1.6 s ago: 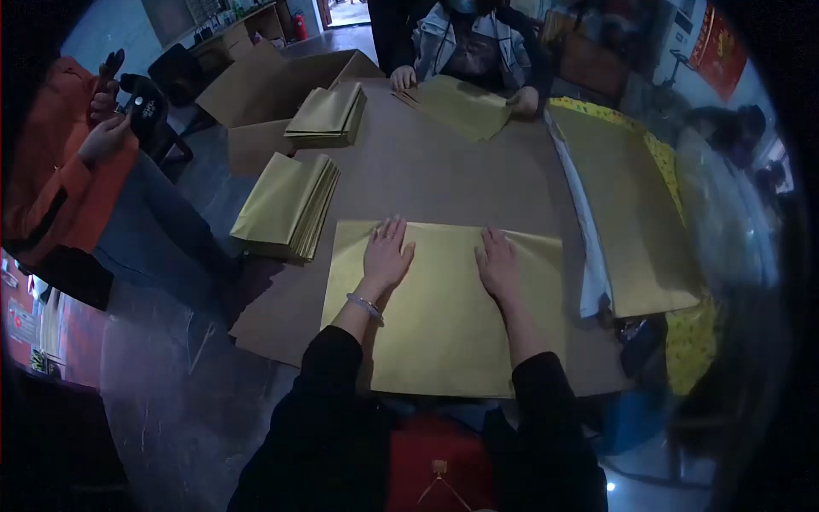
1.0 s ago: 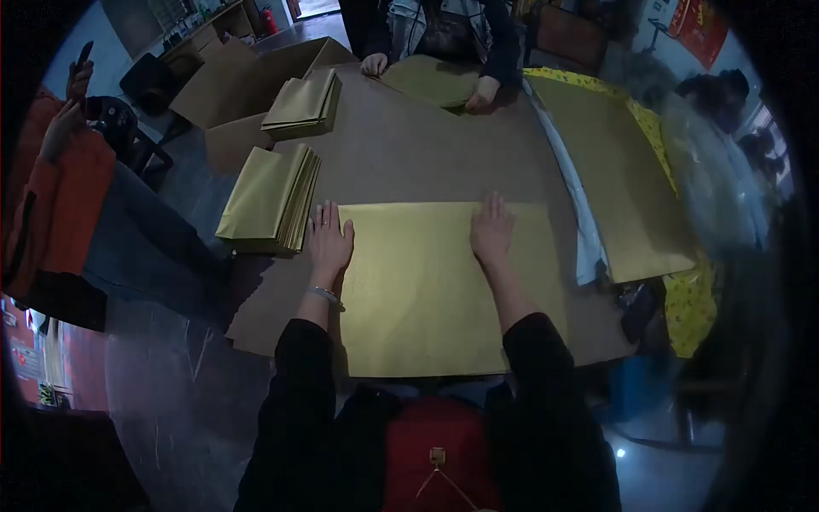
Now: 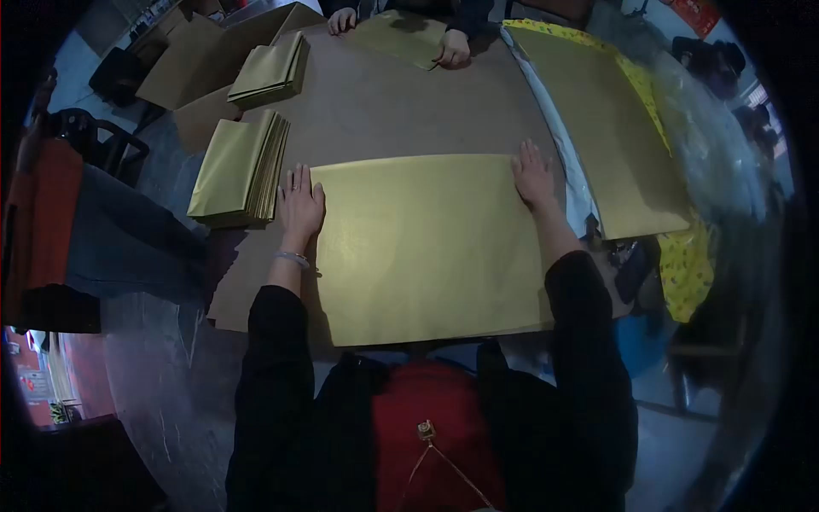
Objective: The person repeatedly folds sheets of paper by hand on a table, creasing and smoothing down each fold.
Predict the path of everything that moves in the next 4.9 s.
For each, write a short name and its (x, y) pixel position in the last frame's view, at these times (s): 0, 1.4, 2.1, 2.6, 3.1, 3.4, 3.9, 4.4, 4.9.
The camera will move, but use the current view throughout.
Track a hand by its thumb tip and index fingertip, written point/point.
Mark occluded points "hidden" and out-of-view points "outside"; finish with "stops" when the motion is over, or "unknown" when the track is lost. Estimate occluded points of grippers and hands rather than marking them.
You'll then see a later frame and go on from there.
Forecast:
gold paper sheet: (429, 246) (464, 175) (448, 245) (450, 231) (440, 225) (445, 231) (466, 218) (443, 207) (441, 203)
left hand: (317, 186)/(303, 166) (540, 339)/(531, 267) (416, 351)/(429, 330) (413, 347)/(434, 325) (422, 345)/(436, 321) (408, 347)/(432, 321) (410, 240)/(392, 237) (397, 153)/(393, 144) (406, 153)/(409, 143)
right hand: (513, 159)/(525, 142) (587, 168)/(587, 173) (540, 308)/(540, 297) (507, 203)/(499, 179) (505, 138)/(504, 115) (523, 259)/(510, 234) (531, 265)/(527, 254) (524, 236)/(530, 222) (519, 244)/(519, 227)

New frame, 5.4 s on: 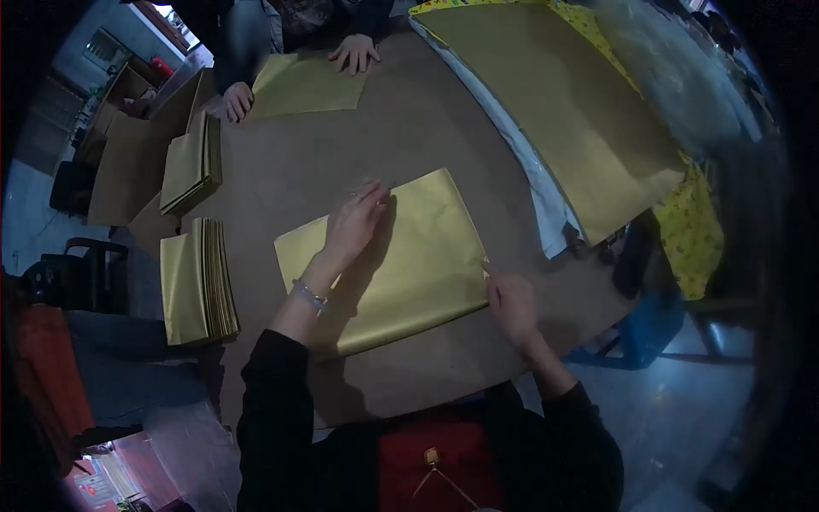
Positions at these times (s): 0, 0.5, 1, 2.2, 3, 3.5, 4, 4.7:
gold paper sheet: (389, 266) (390, 260) (390, 258) (367, 263) (373, 267) (372, 265) (367, 274) (366, 273)
left hand: (379, 208)/(380, 190) (442, 202)/(438, 176) (442, 200)/(439, 175) (453, 208)/(450, 181) (86, 177)/(60, 196) (64, 250)/(42, 263) (331, 276)/(322, 247) (362, 281)/(349, 261)
right hand: (489, 285)/(485, 267) (491, 291)/(485, 270) (491, 290)/(486, 265) (486, 281)/(478, 261) (475, 283)/(472, 274) (474, 287)/(468, 275) (474, 293)/(467, 280) (473, 283)/(470, 269)

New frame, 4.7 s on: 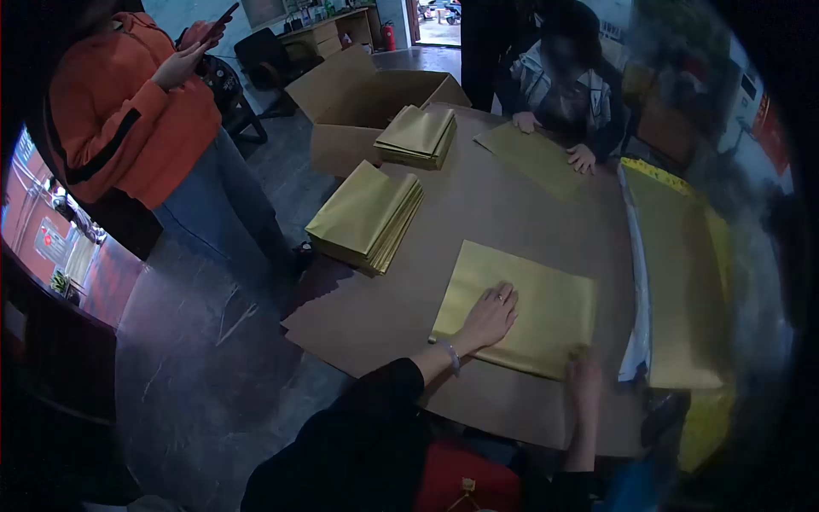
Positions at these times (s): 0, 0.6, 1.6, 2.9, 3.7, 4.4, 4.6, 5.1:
left hand: (517, 312)/(515, 294) (513, 311)/(512, 292) (513, 311)/(512, 292) (496, 314)/(497, 291) (517, 345)/(518, 316) (485, 338)/(486, 305) stops
right hand: (573, 364)/(576, 354) (531, 308)/(536, 291) (575, 303)/(590, 289) (569, 351)/(586, 331) (569, 351)/(586, 332) (467, 309)/(483, 283) (509, 326)/(523, 300) (607, 351)/(613, 341)

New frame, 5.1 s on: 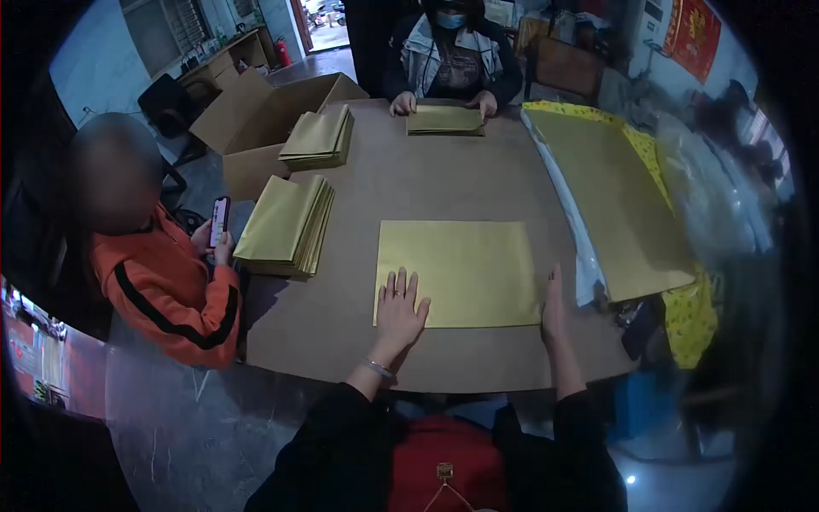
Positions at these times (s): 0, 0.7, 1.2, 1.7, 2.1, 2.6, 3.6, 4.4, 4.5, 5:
gold paper sheet: (457, 273) (461, 274) (460, 274) (458, 272) (458, 273) (460, 274) (454, 274) (455, 288) (437, 296) (434, 302)
left hand: (426, 300)/(412, 274) (427, 300)/(413, 274) (426, 300)/(413, 274) (394, 250)/(342, 228) (461, 321)/(455, 292) (450, 324)/(442, 296) (450, 323)/(440, 296) (374, 287)/(354, 256) (405, 311)/(394, 277) (402, 317)/(398, 288)
right hand: (554, 280)/(558, 271) (544, 308)/(542, 318) (545, 305)/(545, 321) (541, 314)/(540, 326) (540, 315)/(538, 325) (542, 314)/(539, 323) (538, 305)/(552, 315) (504, 361)/(501, 368) (477, 377)/(471, 382) (459, 396)/(456, 407)

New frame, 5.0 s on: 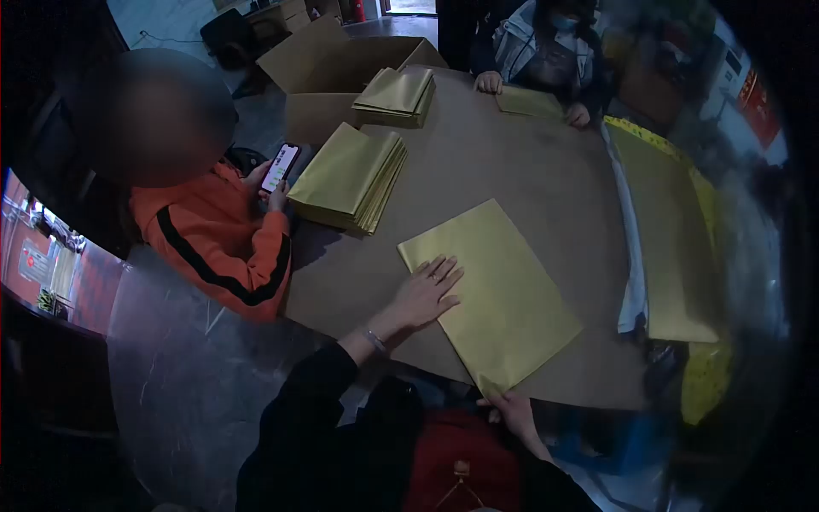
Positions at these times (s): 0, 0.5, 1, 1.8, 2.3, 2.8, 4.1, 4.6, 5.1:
gold paper sheet: (491, 292) (488, 296) (497, 312) (484, 281) (480, 276) (482, 274) (486, 278) stops
left hand: (456, 300)/(459, 269) (455, 310)/(457, 277) (456, 326)/(466, 293) (455, 328)/(468, 298) (427, 329)/(432, 311) (429, 362)/(433, 317) (444, 289)/(432, 245) (445, 297)/(432, 249) (447, 305)/(430, 250)
right hand: (491, 393)/(483, 402) (476, 396)/(466, 412) (469, 397)/(453, 401) (503, 325)/(493, 315) (454, 248)/(460, 245) (457, 244)/(456, 240) (456, 247)/(456, 238) (457, 238)/(458, 238) (465, 234)/(468, 230)

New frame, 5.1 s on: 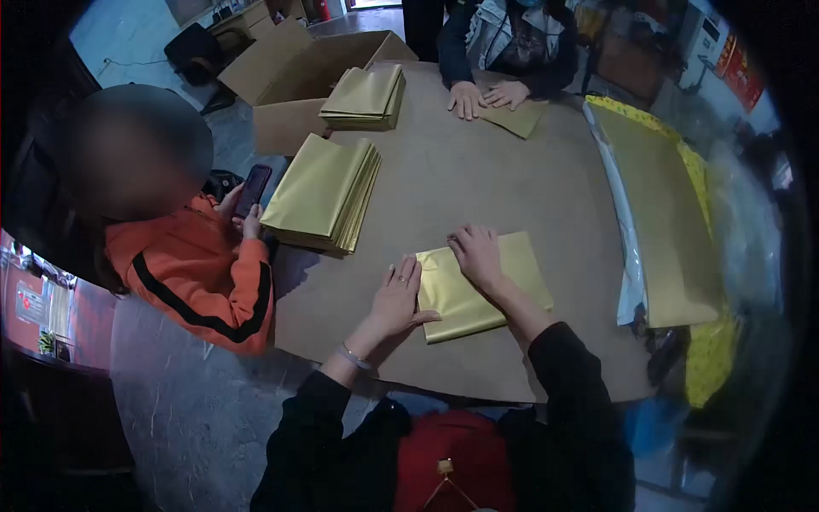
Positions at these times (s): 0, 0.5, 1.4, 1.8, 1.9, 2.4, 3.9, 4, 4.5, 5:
gold paper sheet: (482, 287) (483, 284) (489, 284) (484, 288) (478, 287) (469, 287) (484, 291) (488, 297) (366, 184) (314, 186)
left hand: (438, 319)/(415, 263) (437, 334)/(413, 262) (427, 335)/(419, 259) (429, 345)/(415, 261) (430, 345)/(416, 262) (432, 283)/(419, 259) (427, 300)/(418, 275) (441, 300)/(434, 276) (314, 203)/(304, 188) (284, 209)/(279, 207)
right hand: (450, 243)/(453, 238) (453, 269)/(455, 243) (417, 286)/(426, 251) (473, 288)/(482, 253) (527, 274)/(538, 248) (301, 169)/(313, 102) (507, 358)/(491, 352) (503, 356)/(489, 348) (511, 325)/(500, 317) (667, 294)/(675, 273)

